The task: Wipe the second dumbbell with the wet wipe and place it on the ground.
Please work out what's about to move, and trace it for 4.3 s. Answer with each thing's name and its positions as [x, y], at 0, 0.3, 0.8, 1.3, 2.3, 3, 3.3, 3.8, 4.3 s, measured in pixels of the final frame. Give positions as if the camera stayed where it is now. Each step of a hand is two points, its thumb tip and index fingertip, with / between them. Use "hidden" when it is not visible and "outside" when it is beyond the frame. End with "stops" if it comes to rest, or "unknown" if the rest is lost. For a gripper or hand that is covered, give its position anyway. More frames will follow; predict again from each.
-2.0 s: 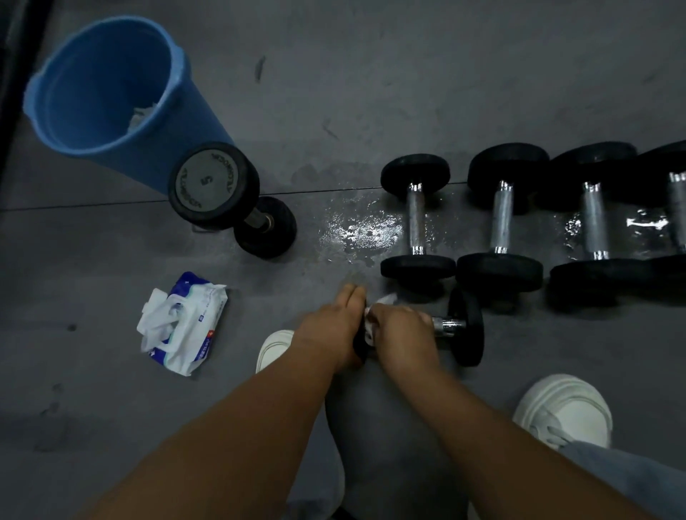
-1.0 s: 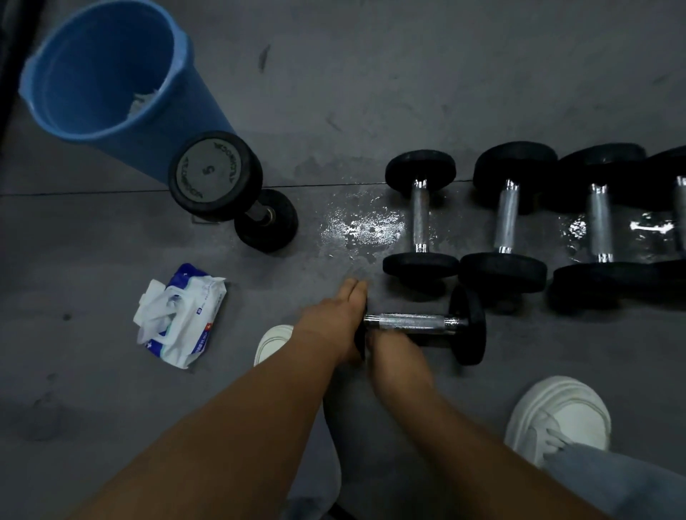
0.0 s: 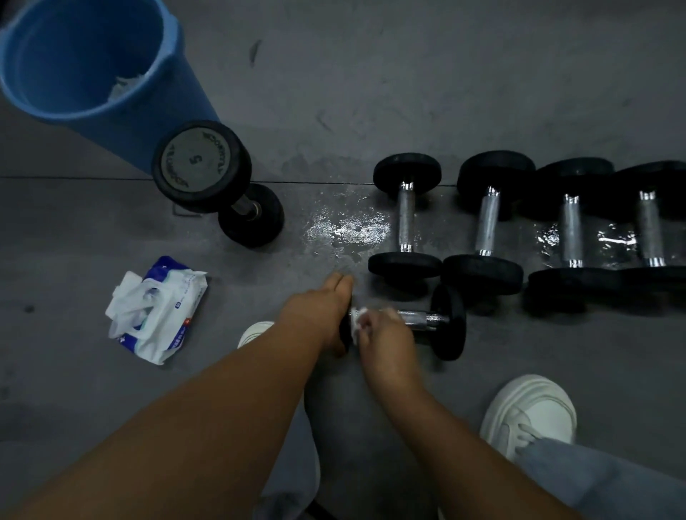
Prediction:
crumpled white wet wipe: [358, 319] [358, 315] [427, 287] [423, 302] [415, 331] [421, 295] [427, 290] [430, 307] [429, 339]
right hand: [362, 322]/[357, 324] [364, 327]/[357, 330] [414, 305]/[415, 297] [403, 317]/[401, 311] [425, 316]/[421, 316] [399, 339]/[414, 302] [405, 334]/[416, 304] [403, 346]/[423, 311] [396, 376]/[416, 341]

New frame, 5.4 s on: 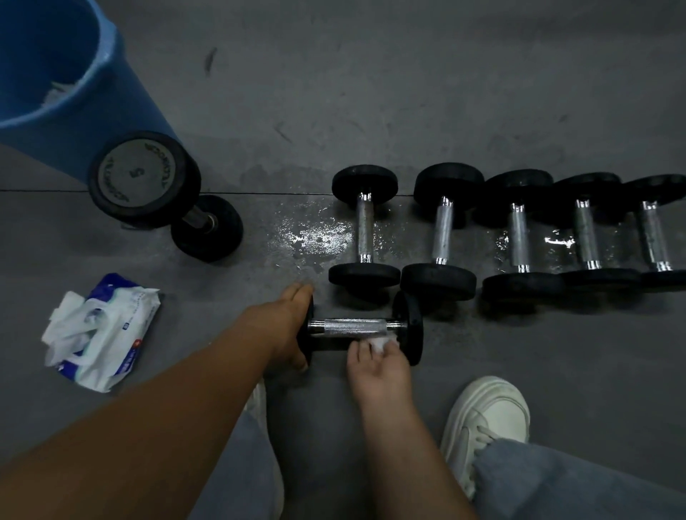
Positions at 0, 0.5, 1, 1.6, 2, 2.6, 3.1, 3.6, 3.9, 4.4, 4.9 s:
small black dumbbell with chrome handle: [358, 327] [356, 327] [356, 327] [359, 328] [359, 329] [358, 374] [360, 361] [359, 343] [361, 357] [366, 376] [399, 371]
crumpled white wet wipe: [378, 343] [370, 325] [360, 333] [334, 306] [355, 316] [336, 379] [358, 398] [349, 341] [343, 357] [349, 376] [395, 373]
left hand: [301, 367]/[308, 278] [302, 367]/[308, 279] [301, 364]/[307, 277] [300, 366]/[308, 279] [301, 370]/[308, 280] [315, 419]/[307, 376] [318, 371]/[315, 360] [298, 347]/[299, 336] [287, 338]/[301, 362] [300, 365]/[317, 371] [343, 357]/[348, 354]
right hand: [379, 337]/[375, 326] [377, 330]/[367, 321] [353, 356]/[360, 329] [343, 325]/[334, 310] [350, 331]/[346, 319] [343, 384]/[336, 369] [364, 394]/[370, 340] [358, 342]/[357, 324] [345, 364]/[342, 353] [344, 378]/[343, 368] [393, 371]/[394, 374]

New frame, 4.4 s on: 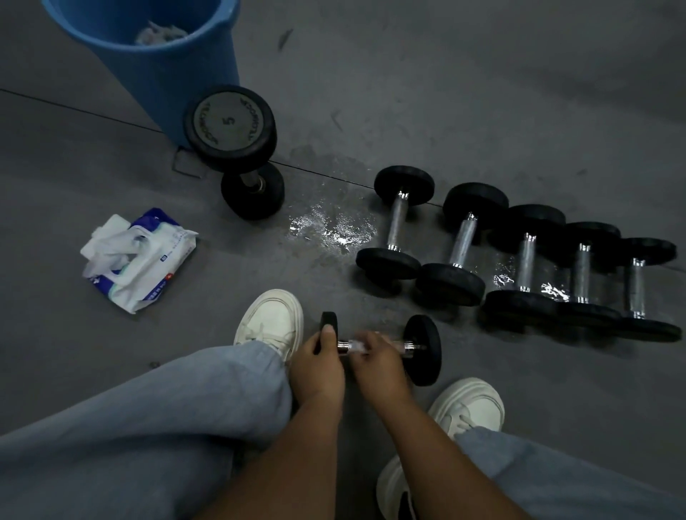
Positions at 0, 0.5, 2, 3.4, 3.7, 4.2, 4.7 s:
small black dumbbell with chrome handle: [378, 347] [407, 351] [411, 341] [411, 322] stops
crumpled white wet wipe: [361, 346] [401, 353] [415, 322] [381, 314] [385, 318] [403, 327] [425, 310]
left hand: [323, 326]/[335, 335] [361, 328]/[362, 328] [368, 321]/[367, 312] [371, 288]/[374, 300] [372, 297]/[375, 300] [374, 296]/[376, 299] [372, 296]/[377, 306]
right hand: [357, 347]/[356, 338] [399, 350]/[400, 353] [412, 337]/[409, 337] [378, 331]/[375, 328] [379, 336]/[376, 310] [400, 340]/[411, 312] [422, 305]/[410, 320]

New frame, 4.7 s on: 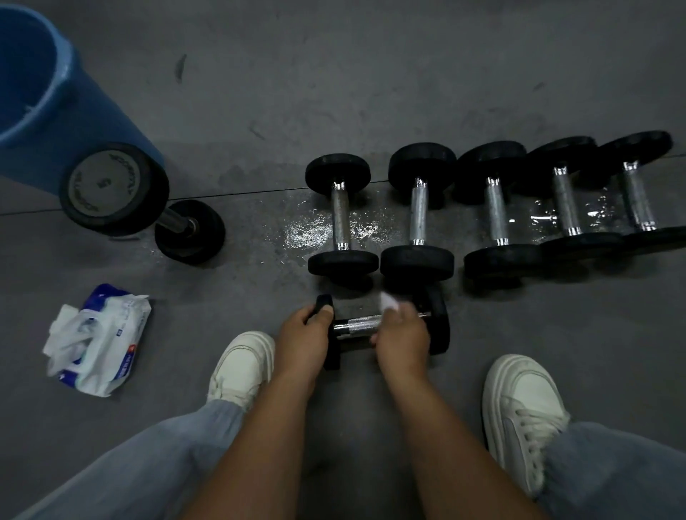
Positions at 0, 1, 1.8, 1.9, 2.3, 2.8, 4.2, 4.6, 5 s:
small black dumbbell with chrome handle: [379, 324] [393, 366] [384, 346] [384, 345] [381, 328] [381, 323] stops
crumpled white wet wipe: [389, 303] [346, 348] [372, 315] [372, 332] [361, 342] [371, 314] [385, 302] [360, 327] [371, 319]
left hand: [327, 306]/[334, 316] [322, 327]/[326, 355] [329, 330]/[338, 335] [327, 324]/[337, 334] [336, 320]/[336, 316] [335, 318]/[335, 309] [335, 317]/[331, 308] [335, 320]/[338, 315] [339, 312]/[337, 308]
right hand: [383, 300]/[376, 318] [358, 339]/[354, 350] [373, 366]/[373, 330] [363, 369]/[354, 339] [357, 340]/[357, 330] [382, 339]/[378, 335] [387, 322]/[380, 318] [368, 321]/[358, 314] [368, 317]/[362, 318]

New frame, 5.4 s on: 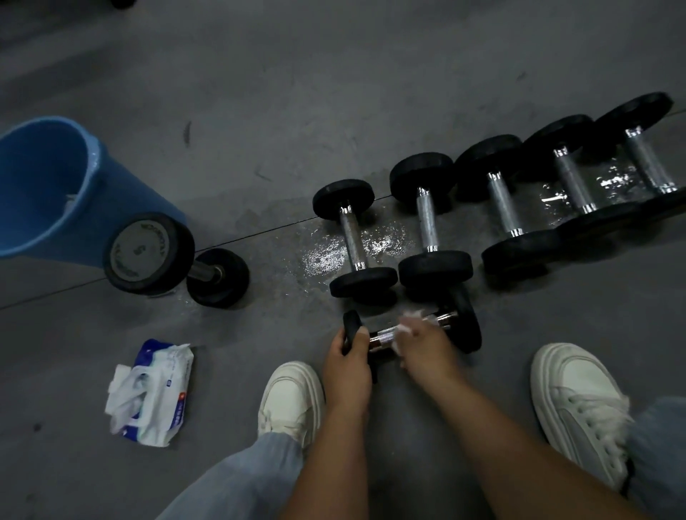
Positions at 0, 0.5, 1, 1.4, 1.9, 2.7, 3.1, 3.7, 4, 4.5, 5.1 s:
crumpled white wet wipe: [405, 329] [412, 318] [414, 320] [397, 322] [414, 313] [415, 318] [390, 324] [382, 321] [389, 328] [390, 357] [427, 351]
right hand: [397, 326]/[392, 327] [399, 327]/[391, 334] [421, 320]/[425, 308] [398, 337]/[392, 328] [416, 317]/[412, 319] [416, 314]/[409, 308] [400, 328]/[389, 324] [395, 325]/[395, 327] [386, 337]/[393, 347] [392, 343]/[395, 363] [429, 348]/[436, 344]

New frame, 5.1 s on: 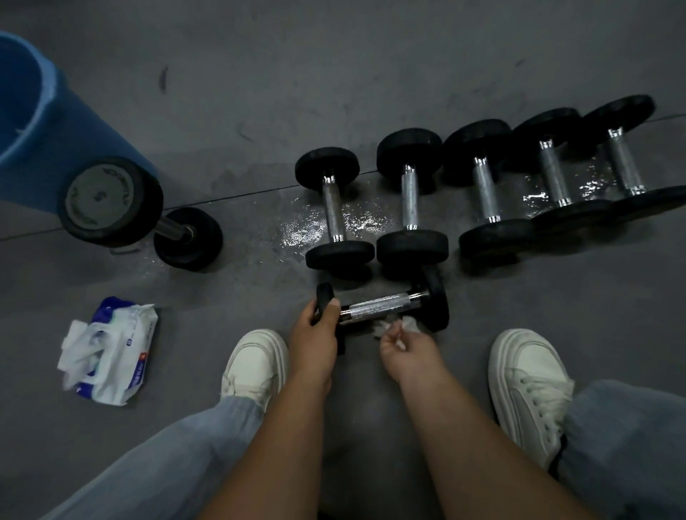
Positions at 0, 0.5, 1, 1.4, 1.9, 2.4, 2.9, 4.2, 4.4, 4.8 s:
crumpled white wet wipe: [397, 327] [352, 311] [347, 303] [360, 348] [387, 295] [379, 300] [381, 289] [388, 309] [378, 312] [368, 308]
right hand: [399, 325]/[406, 321] [353, 317]/[347, 317] [347, 302]/[346, 316] [359, 330]/[360, 336] [391, 299]/[381, 296] [390, 306]/[371, 294] [385, 294]/[375, 285] [399, 305]/[393, 296] [376, 308]/[373, 305] [375, 300]/[367, 301]

